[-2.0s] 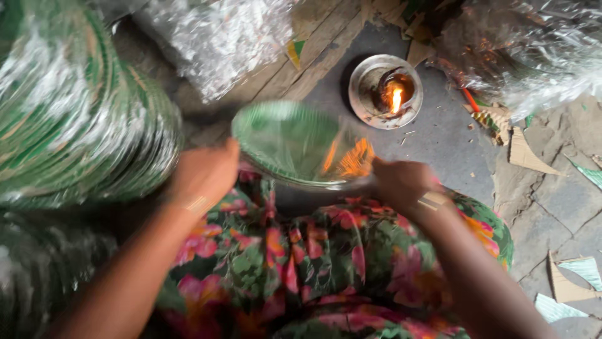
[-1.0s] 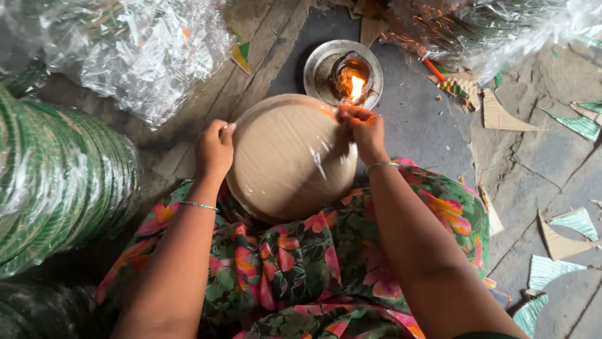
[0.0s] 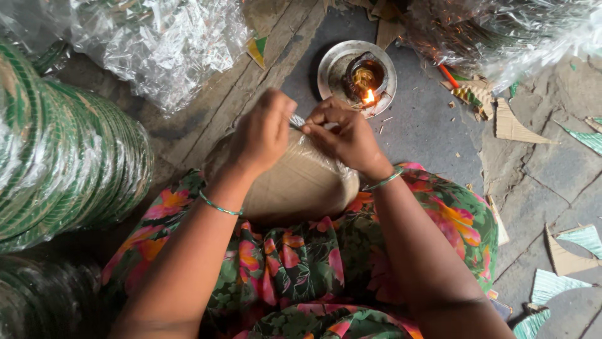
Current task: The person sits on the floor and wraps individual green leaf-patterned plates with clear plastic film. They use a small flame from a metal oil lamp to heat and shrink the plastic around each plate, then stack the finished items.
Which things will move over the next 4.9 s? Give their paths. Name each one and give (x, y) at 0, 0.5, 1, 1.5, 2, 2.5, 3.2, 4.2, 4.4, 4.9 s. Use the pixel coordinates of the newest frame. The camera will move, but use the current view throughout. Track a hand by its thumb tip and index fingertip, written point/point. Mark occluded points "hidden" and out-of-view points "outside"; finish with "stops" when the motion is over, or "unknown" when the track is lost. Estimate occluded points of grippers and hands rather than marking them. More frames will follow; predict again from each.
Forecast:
plastic-wrapped green leaf plate pack: (282, 179) (309, 152) (118, 91) outside outside outside outside hidden hidden hidden
plastic-wrapped green leaf plate pack: hidden hidden hidden outside outside hidden (253, 123) (259, 172) (285, 277) (266, 163)
left hand: (291, 105)/(285, 105) (265, 144)/(246, 138) (188, 168)/(170, 156) outside outside unknown
right hand: (306, 130)/(310, 128) (362, 105)/(360, 108) (386, 114)/(382, 103) (343, 126)/(339, 121) (342, 128)/(339, 127) (332, 124)/(332, 73) (337, 168)/(339, 166) (373, 181)/(369, 160) (485, 105)/(446, 87) (335, 113)/(338, 112)

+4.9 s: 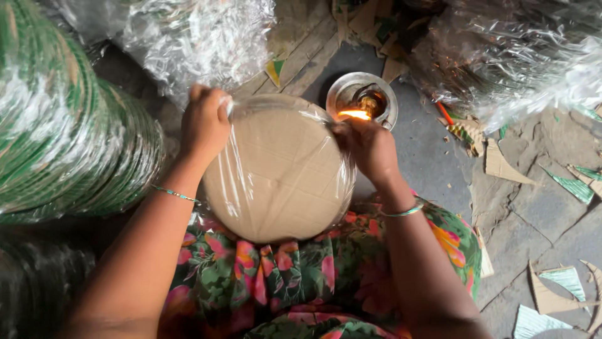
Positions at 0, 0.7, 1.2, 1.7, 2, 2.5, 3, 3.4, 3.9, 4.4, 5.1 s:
plastic-wrapped green leaf plate pack: (279, 168) (319, 169) (297, 183) (310, 176) (312, 168) (290, 167) (275, 131) (271, 135) (294, 195) (283, 159) (306, 159)
left hand: (226, 103)/(225, 97) (293, 108)/(291, 106) (256, 121)/(256, 121) (235, 132)/(238, 138) (269, 175)/(253, 164) (242, 155)/(233, 129) (258, 184)/(254, 150) (238, 187)/(231, 183) (154, 96)/(153, 84) (221, 108)/(220, 104) (250, 116)/(249, 117)
right hand: (345, 132)/(348, 131) (369, 128)/(379, 129) (290, 142)/(293, 135) (343, 119)/(340, 121) (368, 124)/(369, 131) (337, 152)/(342, 146) (332, 138)/(330, 140) (323, 172)/(325, 171) (417, 91)/(386, 90) (344, 125)/(348, 126) (359, 131)/(368, 129)

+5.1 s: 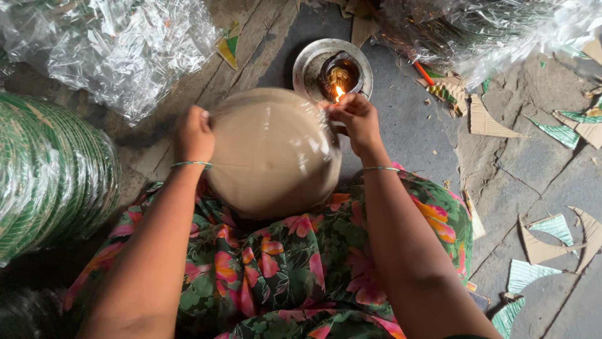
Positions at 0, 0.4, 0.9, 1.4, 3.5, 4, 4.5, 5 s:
plastic-wrapped green leaf plate pack: (272, 153) (253, 185) (286, 160) (251, 150) outside stops
plastic-wrapped green leaf plate pack: hidden hidden hidden hidden hidden (120, 180) (106, 126) (209, 159)
left hand: (206, 109)/(206, 109) (250, 122)/(248, 120) (237, 140)/(226, 147) (209, 145)/(188, 110) unknown
right hand: (329, 109)/(339, 105) (288, 137)/(286, 129) (330, 99)/(330, 104) (328, 131)/(330, 126) (314, 135)/(308, 130) (303, 95)/(288, 85) (257, 138)/(278, 75) (337, 71)/(346, 74)

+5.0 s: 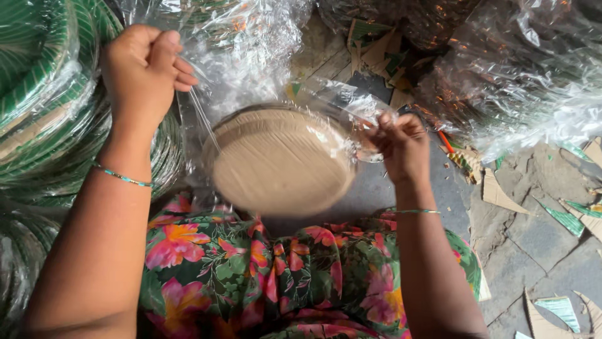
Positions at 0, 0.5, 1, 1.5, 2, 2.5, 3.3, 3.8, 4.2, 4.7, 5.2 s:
plastic-wrapped green leaf plate pack: (280, 160) (291, 149) (292, 143) (333, 224) (289, 163) (319, 187) (304, 200) (321, 190) (314, 185) (297, 184) (295, 182)
left hand: (169, 31)/(171, 44) (239, 182)/(214, 184) (263, 173)/(262, 179) (212, 142)/(199, 139) (248, 105)/(245, 108) (308, 127)/(303, 125) (285, 139)/(281, 142) (266, 161)/(262, 169) (276, 181)/(264, 167) (264, 171)/(250, 149) (274, 171)/(254, 147)
right hand: (388, 120)/(394, 124) (334, 187)/(342, 173) (335, 178)/(332, 181) (494, 181)/(473, 171) (362, 155)/(362, 159) (369, 154)/(371, 151) (304, 158)/(303, 149) (372, 143)/(367, 143) (376, 151)/(373, 156) (334, 168)/(338, 156) (398, 143)/(371, 129)

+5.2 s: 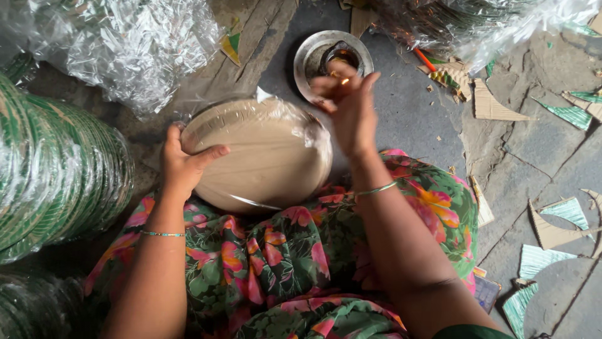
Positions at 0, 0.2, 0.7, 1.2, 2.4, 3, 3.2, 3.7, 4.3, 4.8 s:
plastic-wrapped green leaf plate pack: (257, 155) (257, 154) (237, 117) (246, 121) (279, 142) (263, 153) (261, 164) (288, 154) (259, 149) outside
left hand: (228, 150)/(198, 128) (229, 146)/(198, 126) (250, 176)/(231, 141) (225, 178)/(222, 179) (217, 102)/(217, 103) (195, 100)/(194, 99) (228, 108)/(230, 104) (230, 102)/(230, 117) (213, 146)/(188, 118) outside
right hand: (356, 81)/(324, 70) (293, 120)/(312, 77) (312, 117)/(306, 121) (310, 152)/(311, 147) (329, 94)/(328, 96) (313, 124)/(314, 109) (293, 128)/(290, 120) (326, 88)/(326, 93) (314, 126)/(311, 120) (105, 228)/(36, 219)

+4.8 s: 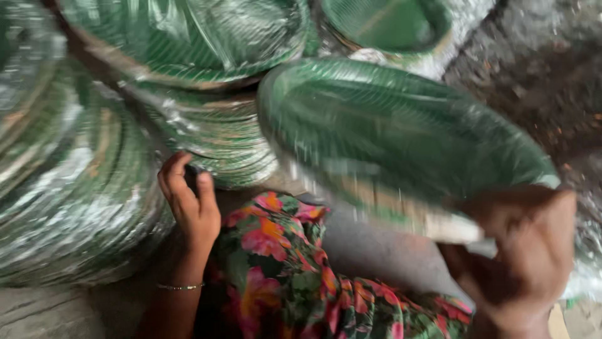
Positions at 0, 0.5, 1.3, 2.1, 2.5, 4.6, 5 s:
plastic-wrapped green leaf plate pack: (404, 146) outside (258, 26) (258, 26) outside hidden (267, 29)
plastic-wrapped green leaf plate pack: (386, 21) (386, 21) (386, 21) (386, 21) (386, 21) (486, 97) (375, 200)
left hand: (216, 173)/(191, 151) (167, 109)/(151, 96) (158, 124)/(153, 118) (170, 119)/(166, 113) (179, 133)/(168, 119) outside (361, 84)/(347, 100)
right hand: (425, 218)/(448, 197) (278, 41)/outside (311, 89)/(294, 83) (348, 54)/(344, 59) outside (487, 233)/(514, 208) (494, 216)/(484, 216)

